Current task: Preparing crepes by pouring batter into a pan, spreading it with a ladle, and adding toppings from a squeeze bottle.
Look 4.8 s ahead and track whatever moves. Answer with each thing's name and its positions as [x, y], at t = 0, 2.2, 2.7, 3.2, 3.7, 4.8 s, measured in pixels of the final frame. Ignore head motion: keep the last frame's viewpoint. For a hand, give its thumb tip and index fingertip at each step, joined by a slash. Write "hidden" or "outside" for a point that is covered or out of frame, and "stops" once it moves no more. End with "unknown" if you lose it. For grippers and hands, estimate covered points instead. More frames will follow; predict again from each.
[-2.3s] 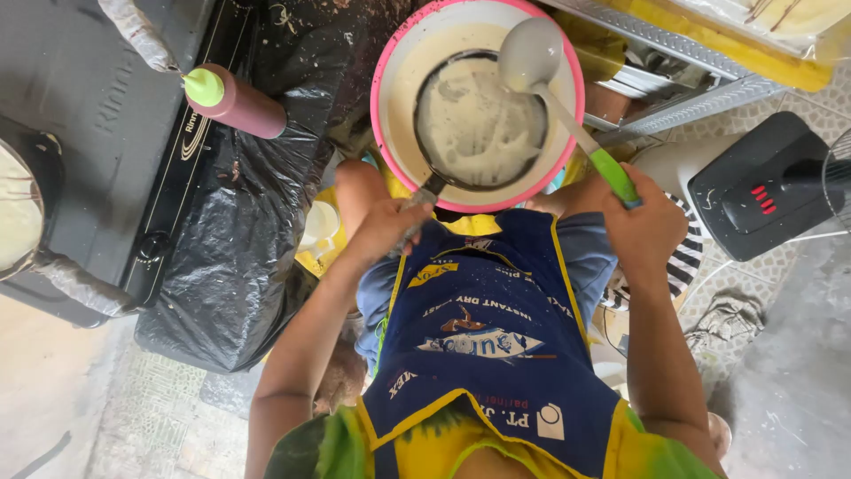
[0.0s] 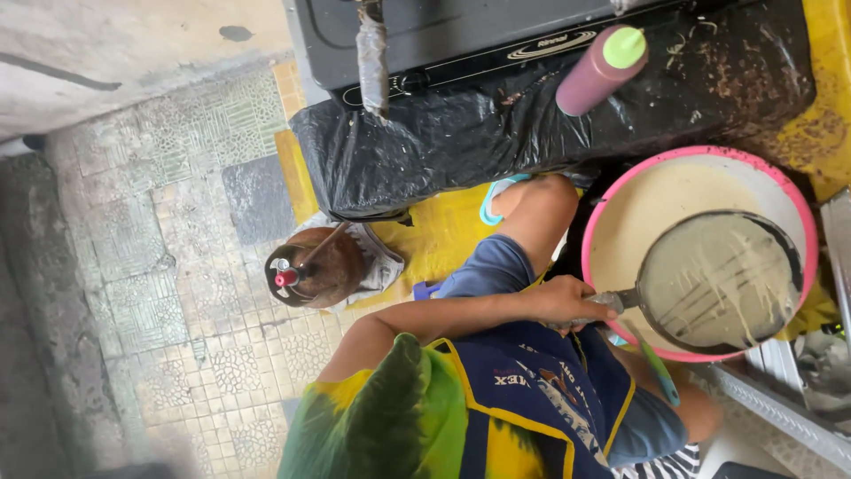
black crepe pan with wrapped handle: [718, 282] hidden hidden outside stops
black crepe pan with wrapped handle: [372, 53] outside outside [415, 50] [573, 180] [586, 92]
chocolate squeeze bottle with green cap: [598, 73] [598, 73] [598, 73] [598, 73] [738, 220] [778, 224]
left hand: [614, 316]/[594, 319] [504, 142]/[478, 143] [652, 283]/[664, 263] [469, 254]/[464, 239] [508, 276]/[483, 289] [533, 246]/[518, 264]

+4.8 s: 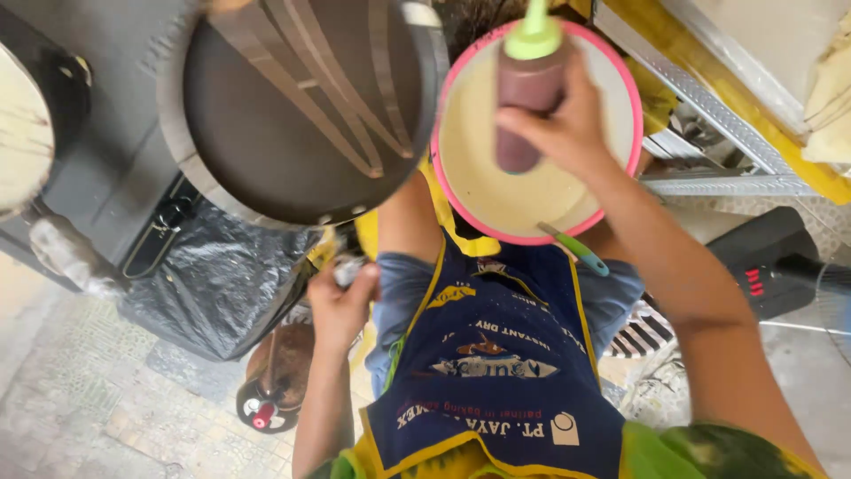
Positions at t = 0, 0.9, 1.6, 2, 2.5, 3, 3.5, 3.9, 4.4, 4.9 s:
black crepe pan with wrapped handle: [303, 100] [511, 49] [695, 303] [730, 204] [468, 119] [477, 140] [506, 130] [510, 121] [491, 102] [548, 96]
ladle with green handle: [568, 243] [568, 243] [568, 243] [568, 243] [568, 243] [560, 231] [649, 191] [598, 172] [610, 116] [584, 153]
chocolate squeeze bottle with green cap: [528, 96] [318, 54] stops
left hand: [371, 266]/[372, 290] [481, 194]/[473, 215] [630, 330]/[607, 336] [595, 298]/[585, 305] [459, 252]/[446, 259] [448, 245]/[429, 261] [438, 207]/[409, 201] [462, 191]/[451, 212] [452, 204]/[462, 225] [497, 174]/[496, 202]

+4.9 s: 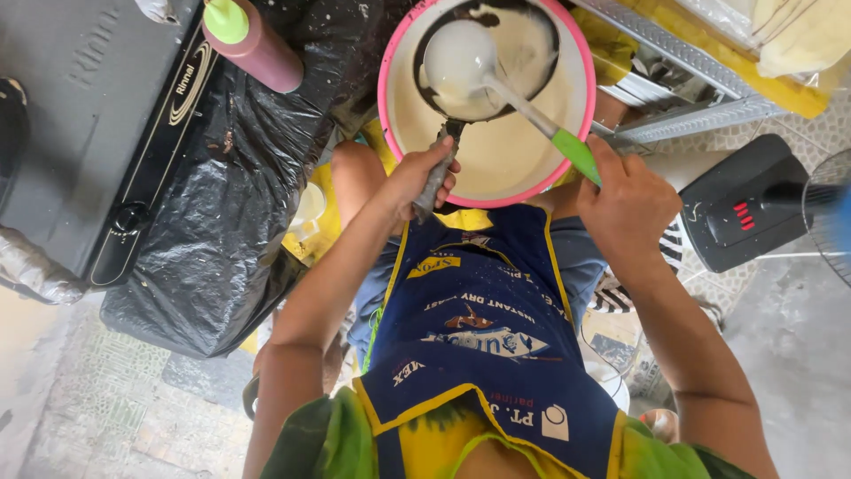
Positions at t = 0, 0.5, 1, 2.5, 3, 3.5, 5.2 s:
black crepe pan with wrapped handle: [487, 56] [514, 114] [527, 113] [497, 121] [501, 83] [469, 13] outside
black crepe pan with wrapped handle: [157, 9] [157, 9] [157, 9] [157, 9] [157, 9] outside hidden
ladle with green handle: [521, 104] [581, 107] [605, 104] [536, 190] [542, 197] [549, 204] [549, 204]
left hand: [449, 141]/[457, 170] [466, 196]/[456, 213] [468, 203]/[461, 220] [408, 185]/[396, 190] [429, 178]/[408, 186] [421, 148]/[418, 174] [415, 112]/[407, 112]
right hand: [602, 173]/[593, 141] [620, 180]/[627, 152] [640, 196]/[652, 160] [560, 217]/[553, 196] [460, 187]/[468, 177] outside outside

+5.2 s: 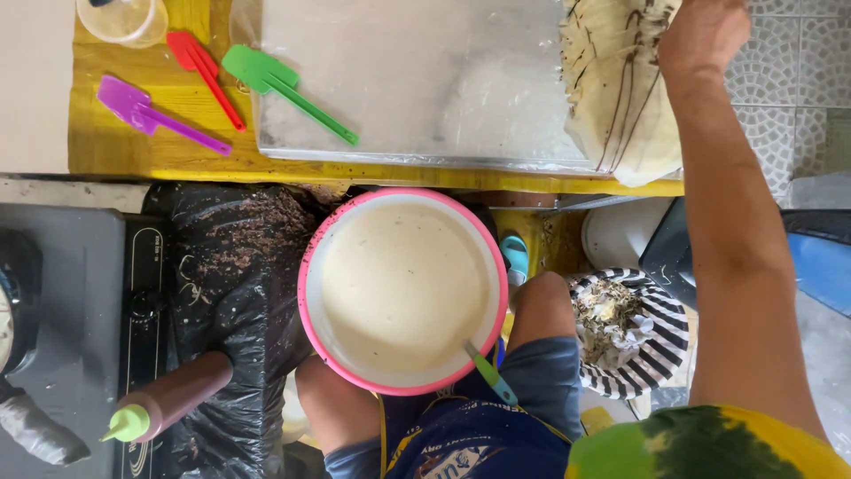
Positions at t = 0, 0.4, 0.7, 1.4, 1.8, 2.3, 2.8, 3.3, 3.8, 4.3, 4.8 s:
black crepe pan with wrapped handle: hidden [267, 215] outside [330, 423] [402, 392] [207, 436] outside [351, 376] [345, 360] [299, 382] [329, 345]
ladle with green handle: [487, 370] [487, 370] [487, 370] [487, 370] [487, 370] [487, 370] [480, 363] [472, 354] [458, 375] [387, 364] [401, 406]
chocolate squeeze bottle with green cap: [173, 397] [173, 397] [173, 397] [412, 458] [495, 436] [309, 377] [223, 417] [147, 452] stops
left hand: [286, 461]/[277, 469] [419, 435]/[351, 371] outside outside outside outside outside [364, 474]/outside [348, 435]/[315, 467] [311, 454]/[328, 467] [376, 431]/[390, 437]
right hand: [687, 35]/[691, 28] [432, 281]/[404, 315] [260, 452]/[287, 448] outside/[379, 436] [460, 463]/[483, 421] [284, 391]/[284, 341] [256, 427]/[229, 385] [507, 350]/[510, 350] [555, 407]/[527, 366] [486, 389]/[458, 379] [509, 455]/[470, 440]

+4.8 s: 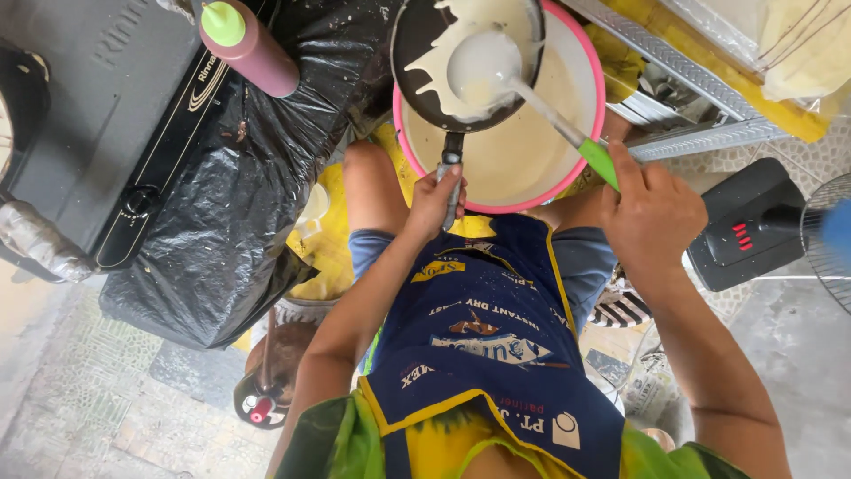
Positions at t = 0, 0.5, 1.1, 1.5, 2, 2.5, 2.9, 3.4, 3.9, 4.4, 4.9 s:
black crepe pan with wrapped handle: [20, 213] [20, 213] [20, 213] [20, 213] [20, 213] [20, 213] [20, 213] [20, 213] outside outside outside
black crepe pan with wrapped handle: [467, 56] [521, 124] [561, 116] [566, 114] [515, 83] [503, 102] [492, 109] [408, 117] outside outside hidden
ladle with green handle: [543, 109] [557, 115] [573, 103] [572, 97] [580, 151] [540, 193] [535, 204] [542, 204] stops
left hand: [459, 167]/[460, 187] [470, 181]/[455, 200] [481, 204]/[472, 221] [483, 204]/[475, 224] [428, 188]/[398, 188] [417, 176]/[402, 167] [433, 179]/[422, 187] [356, 152]/[354, 163] [134, 168]/[164, 184] [41, 198]/[76, 197] unknown
right hand: [627, 181]/[615, 141] [600, 179]/[607, 153] [614, 182]/[629, 153] [609, 174]/[626, 145] [614, 205]/[614, 183] [564, 219]/[560, 199] [515, 206]/[541, 190] [74, 233]/[101, 224] outside [630, 72]/[567, 54] outside

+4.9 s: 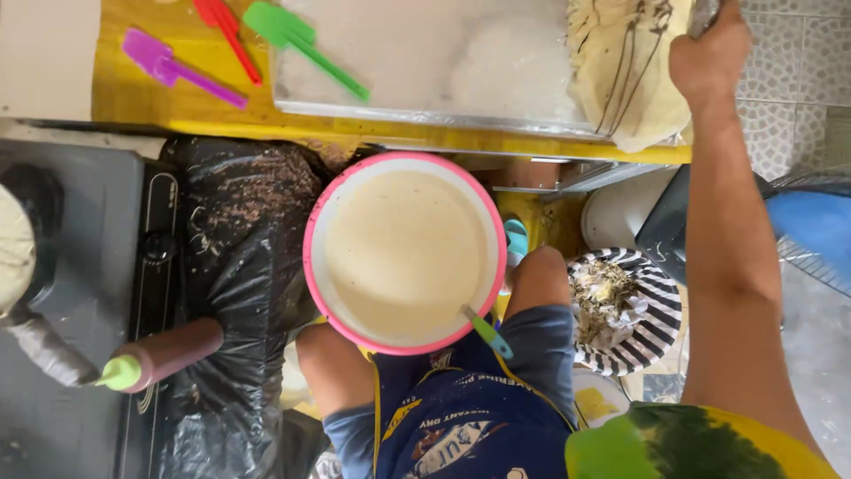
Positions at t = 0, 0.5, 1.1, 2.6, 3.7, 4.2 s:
black crepe pan with wrapped handle: [705, 11] [435, 200] [86, 445] [397, 322] [367, 316] [366, 271]
ladle with green handle: [484, 329] [484, 329] [484, 329] [484, 329] [479, 325] [511, 301]
chocolate squeeze bottle with green cap: [162, 355] [162, 355] hidden [496, 367] [173, 385] [173, 385]
right hand: [686, 45]/[706, 8] [677, 21]/[679, 16] [282, 393]/[308, 405] [455, 375]/[485, 322] [502, 321]/[508, 325] [602, 317]/[580, 279]

